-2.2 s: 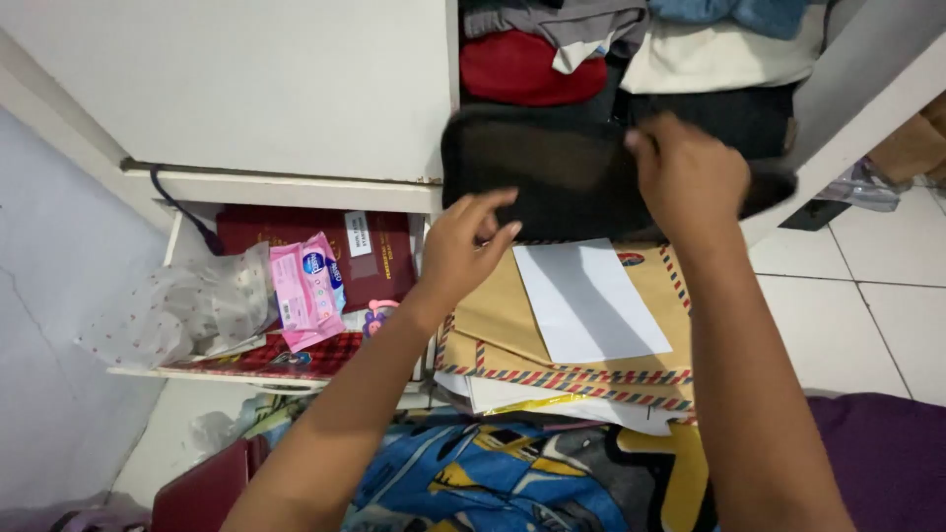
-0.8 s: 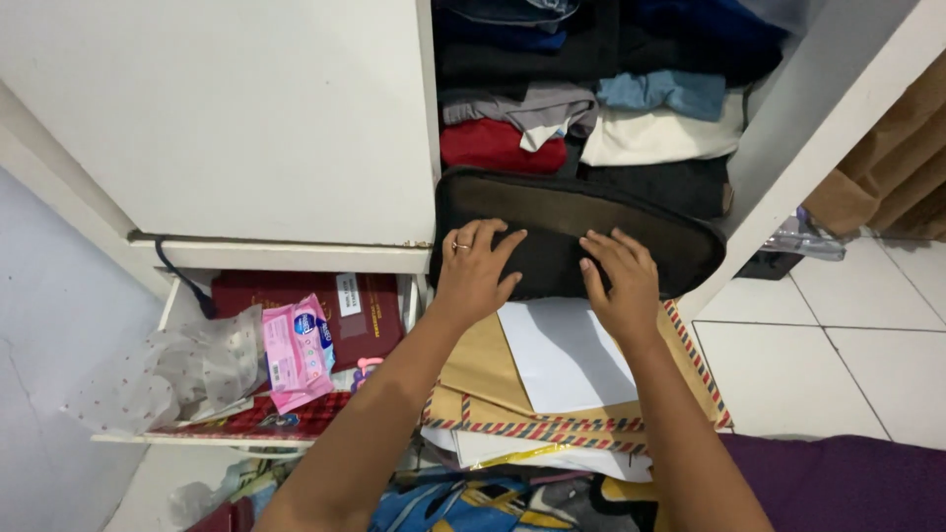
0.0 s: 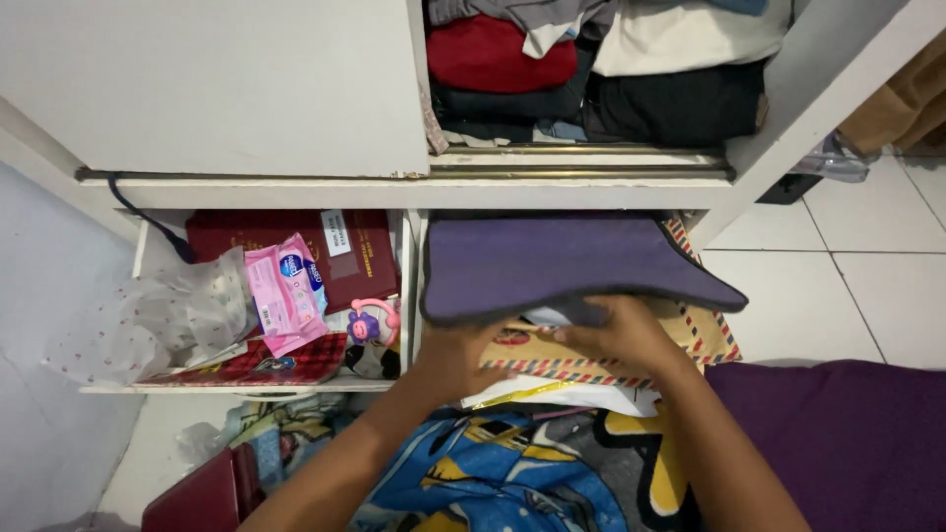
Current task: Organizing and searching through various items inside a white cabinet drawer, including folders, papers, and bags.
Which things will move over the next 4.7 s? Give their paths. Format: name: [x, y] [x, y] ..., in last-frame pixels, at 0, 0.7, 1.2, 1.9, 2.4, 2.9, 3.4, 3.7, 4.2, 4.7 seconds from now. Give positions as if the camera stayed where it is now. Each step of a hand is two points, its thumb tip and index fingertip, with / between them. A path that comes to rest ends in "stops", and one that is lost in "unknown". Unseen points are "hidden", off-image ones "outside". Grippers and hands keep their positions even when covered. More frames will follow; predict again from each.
purple sleeve with black trim: [569, 269] [569, 276] [566, 280] [566, 285] [567, 282] [574, 269] [574, 274] [573, 274] [572, 265] [587, 240]
stack of airmail envelopes and papers: [569, 355] [569, 369] [562, 375] [552, 384] [559, 379] [566, 346] [553, 359] [554, 348] [551, 329] [555, 293]
left hand: [511, 377]/[508, 328] [476, 385]/[481, 347] [455, 370]/[455, 328] [442, 344]/[423, 300] [484, 396]/[427, 299] [489, 398]/[485, 364] [458, 356]/[457, 356] [457, 334]/[457, 340] [433, 363]/[410, 349] [473, 359]/[498, 352]
right hand: [551, 352]/[565, 323] [628, 330]/[639, 288] [633, 335]/[638, 300] [587, 411]/[594, 359] [589, 374]/[622, 371] [608, 339]/[626, 332] [613, 335]/[616, 327] [584, 326]/[579, 321] [594, 319]/[577, 309] [610, 286]/[577, 258]

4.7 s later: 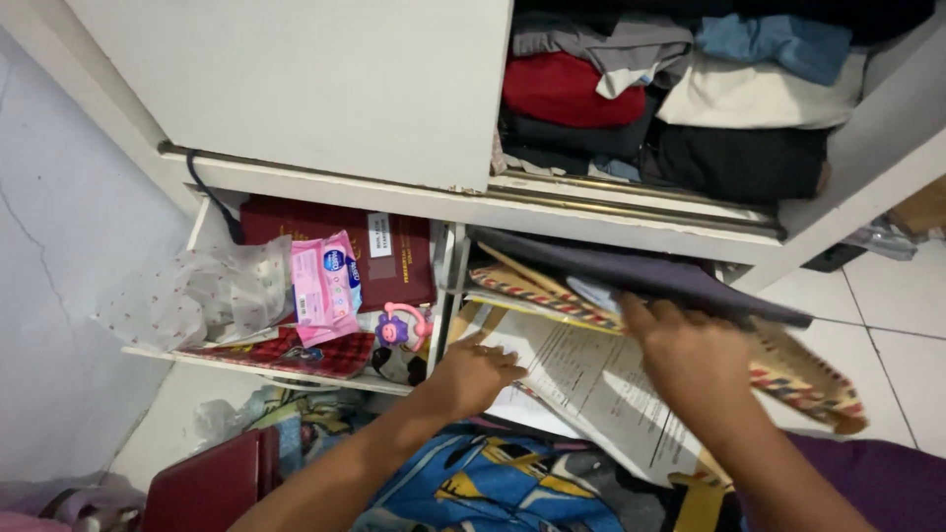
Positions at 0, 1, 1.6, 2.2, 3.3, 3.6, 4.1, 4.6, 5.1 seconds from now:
purple sleeve with black trim: [636, 276] [607, 318] [599, 315] [595, 308] [600, 310] [597, 291] [598, 299] [601, 312] [606, 310]
stack of airmail envelopes and papers: [606, 322] [601, 414] [589, 380] [589, 379] [568, 367] [570, 338] [586, 369] [608, 415] [608, 415]
left hand: [499, 377]/[525, 374] [525, 441]/[532, 398] [520, 368]/[546, 357] [482, 370]/[484, 353] [480, 358]/[483, 354] [462, 333]/[482, 319] [465, 340]/[466, 339] [455, 330]/[460, 328] [451, 331]/[457, 337]
right hand: [654, 324]/[623, 292] [596, 461]/[604, 388] [592, 405]/[602, 351] [589, 390]/[603, 359] [604, 420]/[574, 368] [610, 361]/[577, 336] [513, 356]/[531, 364] [480, 311]/[477, 277] [471, 317]/[460, 295]

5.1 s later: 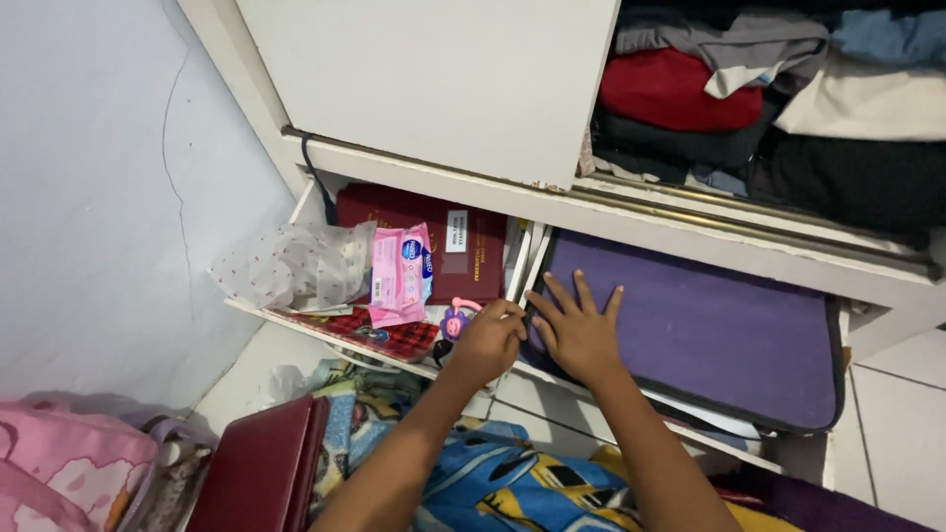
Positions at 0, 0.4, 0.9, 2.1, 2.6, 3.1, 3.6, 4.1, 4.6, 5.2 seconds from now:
pink baby wipes pack: [401, 273] [401, 273] [401, 273] [402, 270] [407, 263] [511, 249] [613, 282] [613, 292] [621, 290] [621, 290]
translucent patterned zip pouch: [299, 265] [299, 265] [299, 265] [299, 265] [299, 265] [299, 265] [296, 263] [293, 265] [407, 239] [511, 279]
left hand: [514, 332]/[519, 339] [513, 333]/[517, 340] [450, 291]/[454, 275] [398, 302]/[401, 289] [403, 262]/[400, 263] [464, 265]/[474, 259] [365, 293]/[349, 264] [352, 285]/[331, 268] [385, 235]/[374, 206] [463, 297]/[417, 220]
right hand: [536, 320]/[527, 297] [522, 302]/[523, 281] [520, 312]/[498, 303] [523, 315]/[497, 303] [520, 317]/[496, 302] [536, 281]/[516, 241] [638, 329]/[612, 269] [579, 308]/[595, 267] [555, 299]/[548, 260] [571, 271]/[575, 251]

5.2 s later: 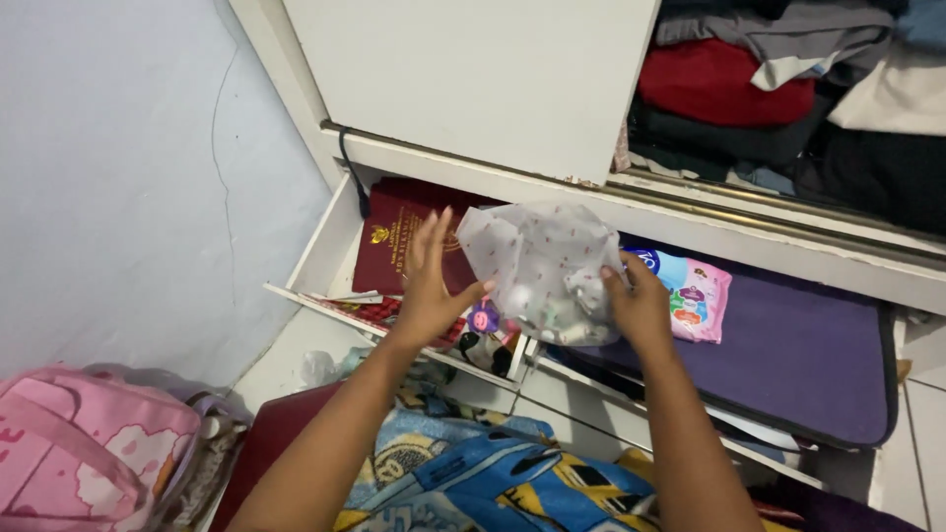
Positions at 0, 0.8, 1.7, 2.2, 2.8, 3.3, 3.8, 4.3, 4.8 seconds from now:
translucent patterned zip pouch: [541, 273] [424, 252] [471, 276] [461, 273] [431, 288] [438, 290] [437, 293] [444, 300] [453, 307]
left hand: [492, 290]/[449, 212] [474, 283]/[475, 275] [477, 288]/[470, 273] [479, 303]/[466, 297] [366, 263]/[354, 252] [373, 277]/[391, 270] [406, 295]/[408, 280] [404, 326]/[419, 301] [414, 357]/[437, 278]
right hand: [603, 268]/[608, 248] [509, 300]/[517, 246] [512, 295]/[500, 272] [483, 304]/[486, 297] [527, 287]/[534, 278] [532, 285]/[539, 281] [516, 301]/[521, 289] [495, 330]/[504, 310] [510, 318]/[509, 274]

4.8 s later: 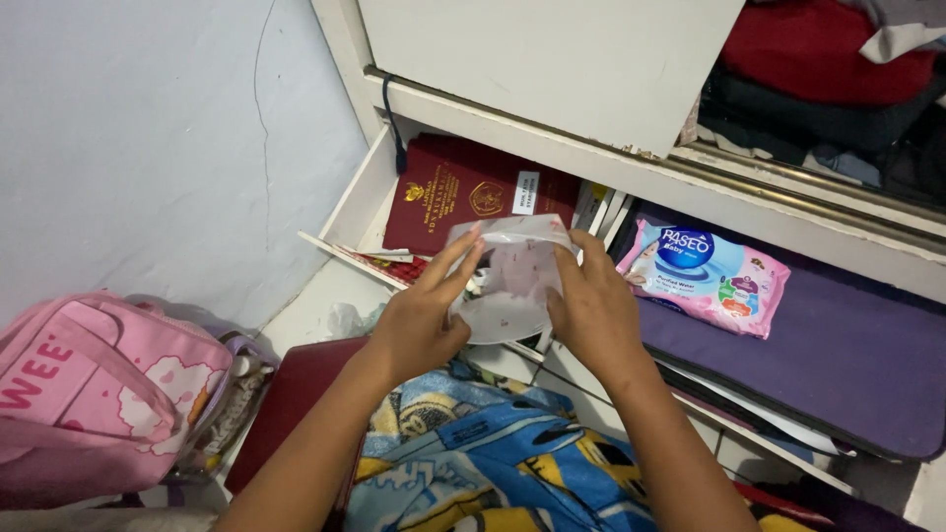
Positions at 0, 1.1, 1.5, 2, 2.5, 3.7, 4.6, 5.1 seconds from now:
translucent patterned zip pouch: [508, 278] [509, 292] [505, 294] [457, 161] [465, 260] [418, 187] stops
left hand: [454, 324]/[486, 245] [447, 308]/[479, 263] [466, 297]/[444, 234] [381, 97]/[385, 93] [424, 269]/[417, 243] [385, 203]/[376, 180] [397, 213]/[373, 182] [395, 209]/[371, 178]
right hand: [554, 293]/[558, 248] [558, 333]/[545, 278] [547, 336]/[542, 276] [549, 291]/[572, 211] [535, 305]/[522, 276] [526, 322]/[510, 296] [493, 283]/[475, 262] [474, 281]/[445, 265]

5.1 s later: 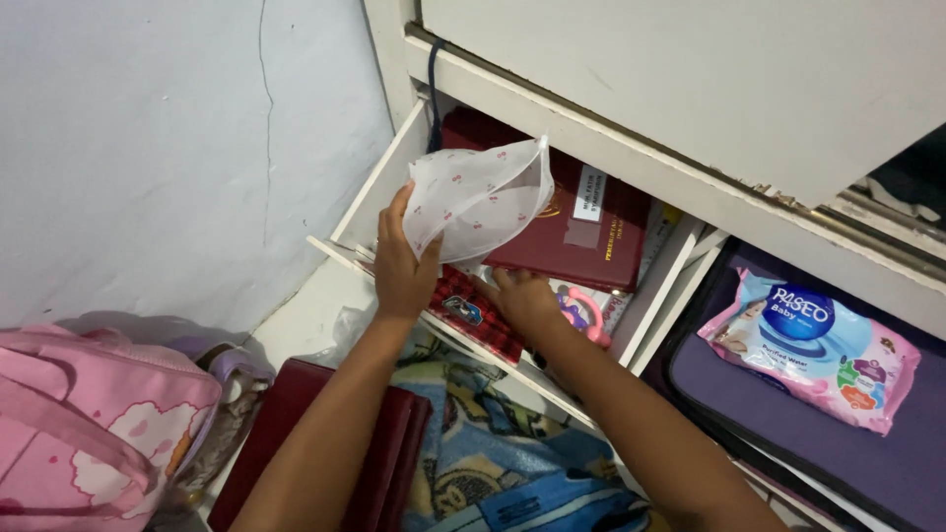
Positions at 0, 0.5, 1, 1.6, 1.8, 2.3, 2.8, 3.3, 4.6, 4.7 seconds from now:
translucent patterned zip pouch: [476, 198] [478, 201] [478, 202] [494, 241] [483, 274] [515, 259] [486, 219] [492, 223] [523, 116] [517, 161]
pink and purple toy rattle: [581, 313] [581, 313] [581, 313] [581, 313] [581, 313] [581, 313] [565, 308] [544, 274] [547, 305] [547, 312]
small white paper slip: [485, 276] [478, 273] [496, 268] [518, 224] [475, 256] [486, 239] [496, 223] [520, 241] hidden hidden
small black and gray fabric bundle: [562, 364] [562, 364] [562, 364] [562, 364] [562, 364] [562, 364] [562, 364] [557, 345] [492, 115] [491, 169]
left hand: [440, 229]/[410, 184] [444, 234]/[408, 188] [446, 237]/[410, 189] [449, 236]/[458, 186] [446, 243]/[469, 198] [474, 243]/[504, 233] [447, 230]/[440, 181] [466, 271]/[468, 221] [479, 158]/[479, 36] [482, 212]/[490, 100]
right hand: [506, 298]/[473, 277] [493, 295]/[483, 279] [509, 291]/[508, 279] [553, 265]/[544, 246] [496, 275]/[483, 276] [558, 249]/[543, 230] [585, 337]/[588, 336] [540, 366]/[536, 299] [553, 320]/[542, 262] [569, 318]/[549, 274]

